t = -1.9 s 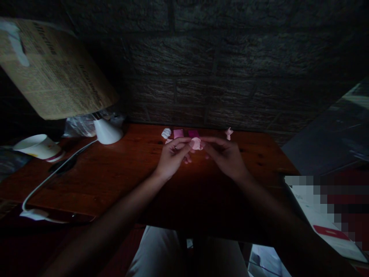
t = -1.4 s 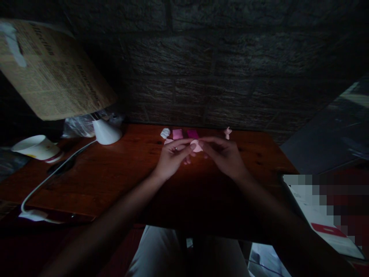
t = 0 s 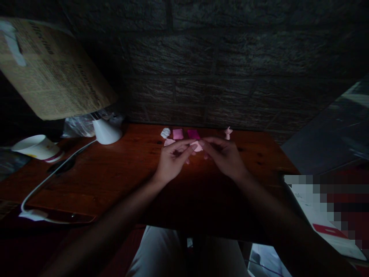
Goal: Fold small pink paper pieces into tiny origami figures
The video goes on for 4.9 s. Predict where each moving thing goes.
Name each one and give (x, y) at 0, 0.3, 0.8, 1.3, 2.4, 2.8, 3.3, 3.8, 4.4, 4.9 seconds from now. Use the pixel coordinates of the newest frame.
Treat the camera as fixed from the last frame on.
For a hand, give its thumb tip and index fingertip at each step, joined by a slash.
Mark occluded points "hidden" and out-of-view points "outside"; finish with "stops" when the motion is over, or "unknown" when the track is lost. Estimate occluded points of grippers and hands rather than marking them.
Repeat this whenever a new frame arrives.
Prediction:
folded pale pink paper: (197, 146) (197, 144) (197, 142) (196, 138) (197, 140) (196, 137) (195, 138) (195, 138) (197, 139) (197, 140)
left hand: (196, 147)/(198, 141) (196, 146)/(197, 139) (195, 145)/(197, 137) (194, 146)/(196, 140) (199, 150)/(197, 135) (196, 146)/(196, 136) (193, 141)/(193, 139) (195, 144)/(195, 140) (193, 141)/(197, 140) (195, 140)/(197, 144)
right hand: (198, 143)/(194, 145) (200, 140)/(198, 141) (197, 147)/(199, 134) (196, 146)/(200, 131) (198, 146)/(197, 142) (197, 146)/(197, 137) (196, 147)/(194, 144) (195, 149)/(194, 146) stops

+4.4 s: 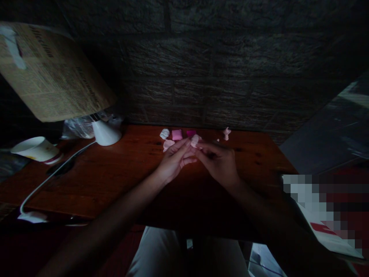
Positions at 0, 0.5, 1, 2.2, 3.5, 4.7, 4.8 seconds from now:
folded pale pink paper: (195, 141) (196, 142) (195, 146) (194, 148) (195, 152) stops
left hand: (192, 143)/(196, 141) (193, 142)/(196, 146) (194, 144)/(193, 144) (193, 144)/(193, 147) (196, 149)/(196, 150) (195, 146)/(194, 145) (195, 146)/(194, 146)

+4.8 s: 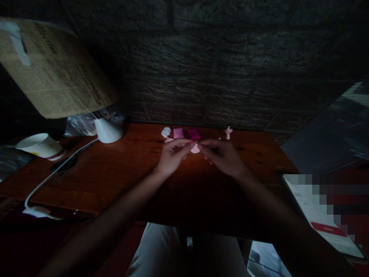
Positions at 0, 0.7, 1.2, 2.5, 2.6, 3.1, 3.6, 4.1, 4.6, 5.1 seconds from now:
folded pale pink paper: (195, 148) (197, 144) (197, 145) (197, 139) stops
left hand: (196, 143)/(196, 144) (194, 140)/(193, 148) (197, 143)/(195, 145) (195, 143)/(198, 139) (197, 146)/(198, 137) (196, 144)/(196, 139) (200, 151)/(199, 136) stops

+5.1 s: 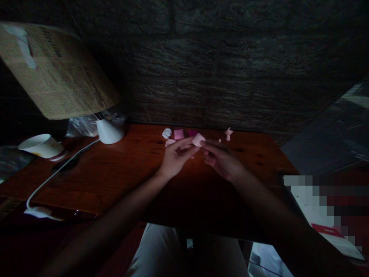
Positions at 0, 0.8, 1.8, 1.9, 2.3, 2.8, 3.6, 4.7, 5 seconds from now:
folded pale pink paper: (198, 140) (196, 139) (200, 141) (200, 142) (200, 142) (199, 141) (197, 147) (194, 148) (193, 149)
left hand: (200, 151)/(199, 138) (193, 141)/(194, 140) (198, 144)/(199, 145) (198, 144)/(200, 145) (198, 144)/(199, 144) (196, 142)/(197, 144) (193, 142)/(198, 148) (198, 148)/(197, 147) (198, 148)/(196, 148)
right hand: (200, 144)/(200, 145) (206, 138)/(204, 138) (197, 148)/(201, 134) (198, 148)/(202, 135) (199, 147)/(201, 136) (199, 147)/(200, 134) (199, 146)/(198, 141) (200, 147)/(195, 145) (198, 148)/(192, 147)

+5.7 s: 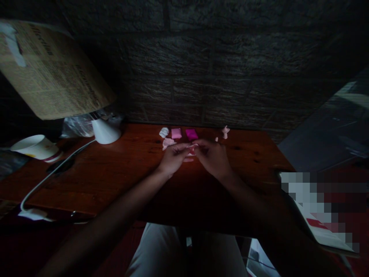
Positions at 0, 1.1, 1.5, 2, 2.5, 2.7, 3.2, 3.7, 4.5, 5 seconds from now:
folded pale pink paper: (193, 148) (197, 165) stops
ragged pale pink paper scrap: (168, 143) (170, 143) (176, 142) (190, 146) (194, 149) (192, 147) (187, 139) (168, 136) (172, 139) (176, 141)
left hand: (196, 148)/(196, 146) (175, 143)/(173, 140) (177, 146)/(177, 141) (194, 152)/(191, 146) (195, 149)/(197, 146) (195, 149)/(195, 150) (183, 133)/(184, 136) (169, 137)/(169, 134) (188, 150)/(191, 144) (194, 151)/(195, 149)
right hand: (196, 147)/(189, 146) (197, 160)/(191, 162) (200, 146)/(197, 146) (195, 147)/(192, 145) (199, 144)/(198, 144) (198, 145)/(196, 142) (204, 135)/(204, 132) (207, 137)/(206, 132) (202, 144)/(200, 140) (203, 138)/(202, 141)

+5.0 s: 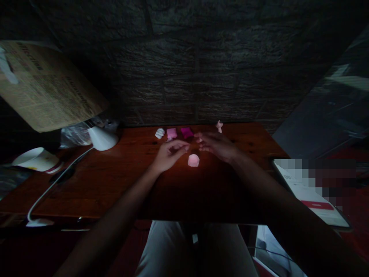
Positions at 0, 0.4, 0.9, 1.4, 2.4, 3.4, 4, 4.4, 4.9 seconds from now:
ragged pale pink paper scrap: (170, 140) (170, 142) (177, 141) (184, 140) (183, 146) hidden hidden (159, 142) (159, 142)
left hand: (188, 148)/(189, 146) (173, 145)/(172, 140) (176, 138)/(176, 144) (188, 145)/(187, 142) (187, 141)/(186, 140) unknown
right hand: (196, 135)/(196, 137) (194, 142)/(194, 137) (191, 143)/(191, 139) (190, 145)/(187, 139) (185, 145)/(183, 143) (212, 120)/(212, 120) (197, 148)/(194, 152) (199, 144)/(196, 145) (199, 139)/(197, 136)

